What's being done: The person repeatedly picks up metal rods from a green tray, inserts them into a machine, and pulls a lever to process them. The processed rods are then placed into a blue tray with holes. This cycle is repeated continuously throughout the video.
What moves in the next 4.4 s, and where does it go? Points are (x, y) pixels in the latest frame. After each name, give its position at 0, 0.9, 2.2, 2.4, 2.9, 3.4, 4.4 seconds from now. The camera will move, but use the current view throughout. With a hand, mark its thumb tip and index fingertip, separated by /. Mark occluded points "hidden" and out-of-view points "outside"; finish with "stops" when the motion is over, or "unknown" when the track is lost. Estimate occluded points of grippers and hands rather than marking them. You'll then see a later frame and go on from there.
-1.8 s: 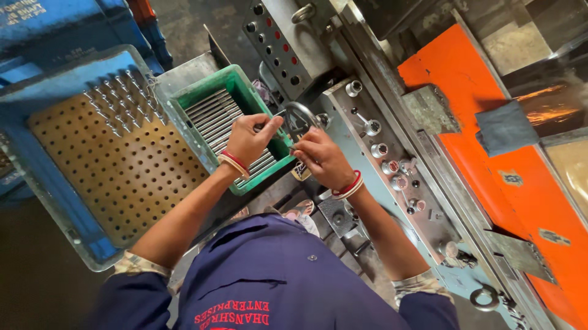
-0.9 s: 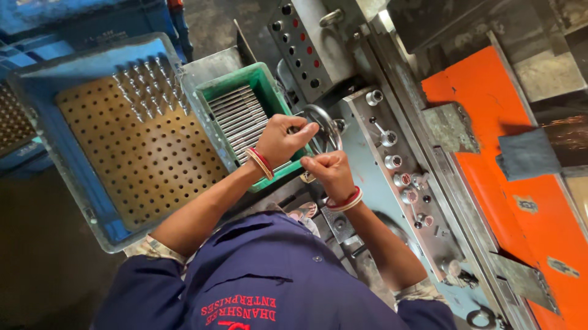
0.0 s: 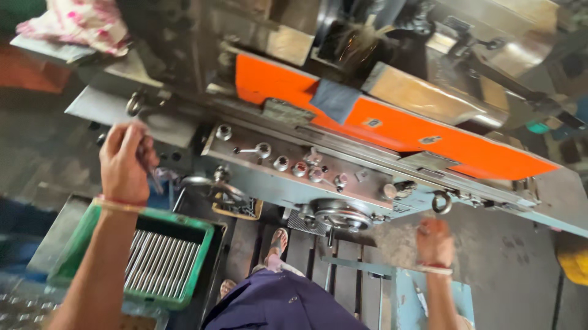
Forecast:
steel rod: (154, 178) (332, 69) (342, 90) (344, 93) (358, 87) (363, 82) (364, 59)
long dark machine lever: (510, 85) (509, 93) (503, 96) (504, 96) (506, 100) (506, 103) (503, 105)
left hand: (135, 128)/(141, 132) (346, 31)/(344, 34) (350, 77)/(348, 78) (365, 53)/(361, 59) (365, 44)/(365, 48) (357, 34)/(361, 38) (351, 40)/(351, 43)
right hand: (420, 225)/(423, 222) (570, 116)/(567, 133) (561, 115)/(556, 144) (563, 116)/(555, 146) (564, 123)/(558, 151) (567, 129)/(559, 157) (558, 139)/(553, 155)

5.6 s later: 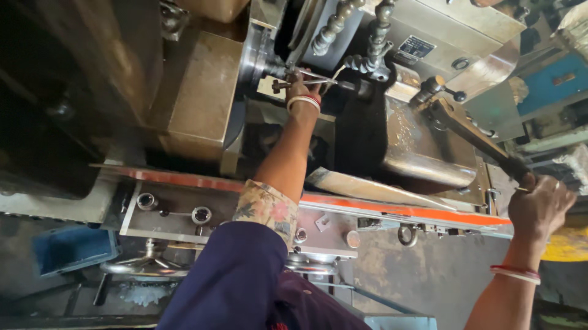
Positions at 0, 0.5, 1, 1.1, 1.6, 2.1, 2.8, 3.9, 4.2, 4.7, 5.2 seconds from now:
steel rod: (317, 83) (335, 108) (91, 188) (90, 209) (88, 284) (85, 294) hidden hidden hidden hidden hidden
long dark machine lever: (478, 139) (464, 130) stops
left hand: (292, 63)/(294, 60) (339, 74)/(340, 62) (111, 191)/(88, 180) (61, 223)/(58, 221) (71, 268)/(81, 284) (56, 293)/(56, 307) outside outside outside outside outside
right hand: (531, 178)/(533, 194) (361, 214)/(360, 205) (185, 219)/(178, 192) (185, 228)/(176, 204) (104, 269)/(106, 277) (98, 276)/(107, 290) outside outside outside (132, 323)/(151, 305) (171, 248)/(179, 239)

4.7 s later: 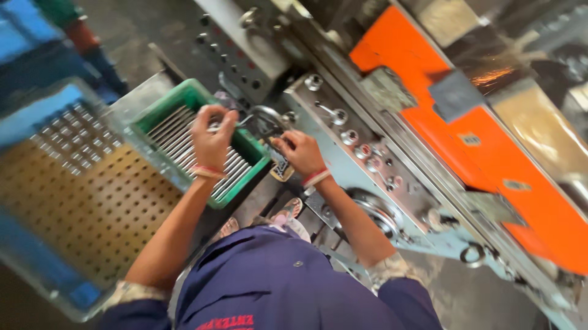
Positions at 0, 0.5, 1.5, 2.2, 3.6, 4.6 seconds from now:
steel rod: (236, 123) (205, 148) (218, 141) (261, 112) (197, 137) (464, 60)
left hand: (233, 114)/(227, 116) (204, 131)/(202, 142) (216, 124)/(210, 133) (272, 106)/(258, 120) (192, 118)/(199, 125) (499, 17)/(496, 20)
right hand: (273, 143)/(284, 144) (294, 133)/(299, 132) (302, 117)/(305, 115) (293, 131)/(287, 137) (325, 181)/(324, 181) outside

